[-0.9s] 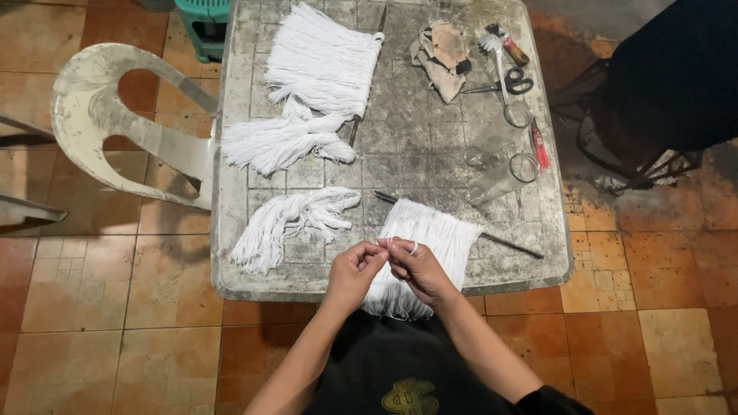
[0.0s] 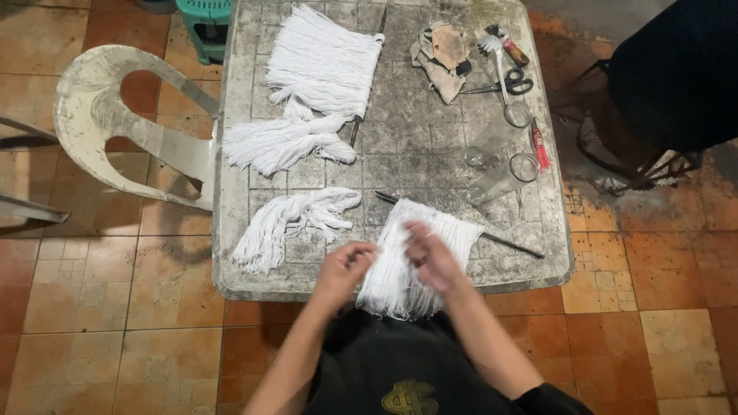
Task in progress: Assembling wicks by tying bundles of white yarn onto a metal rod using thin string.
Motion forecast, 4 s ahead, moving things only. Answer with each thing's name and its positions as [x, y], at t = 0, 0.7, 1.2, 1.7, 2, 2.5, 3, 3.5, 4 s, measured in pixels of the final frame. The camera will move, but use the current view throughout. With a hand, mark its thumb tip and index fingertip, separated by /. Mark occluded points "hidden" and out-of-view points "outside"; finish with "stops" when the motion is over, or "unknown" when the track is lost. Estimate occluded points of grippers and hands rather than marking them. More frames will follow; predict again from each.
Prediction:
thin white string: [392, 242] [417, 220] [384, 221] [366, 228] [373, 232] [391, 221] [394, 226] [386, 234] [393, 230]
left hand: [371, 256]/[375, 249] [317, 236]/[316, 233] [378, 228]/[377, 225] [364, 230]/[377, 234] [375, 230]/[376, 223] [390, 231]/[385, 234] [391, 229]/[390, 224] [371, 219]/[371, 225] [381, 231]/[380, 235]
right hand: [416, 226]/[409, 225] [499, 194]/[502, 197] [383, 242]/[381, 218] [348, 245]/[346, 236] [379, 232]/[382, 219] [391, 220]/[394, 221] [399, 221]/[396, 228] [393, 223]/[392, 235] [386, 248]/[387, 235]

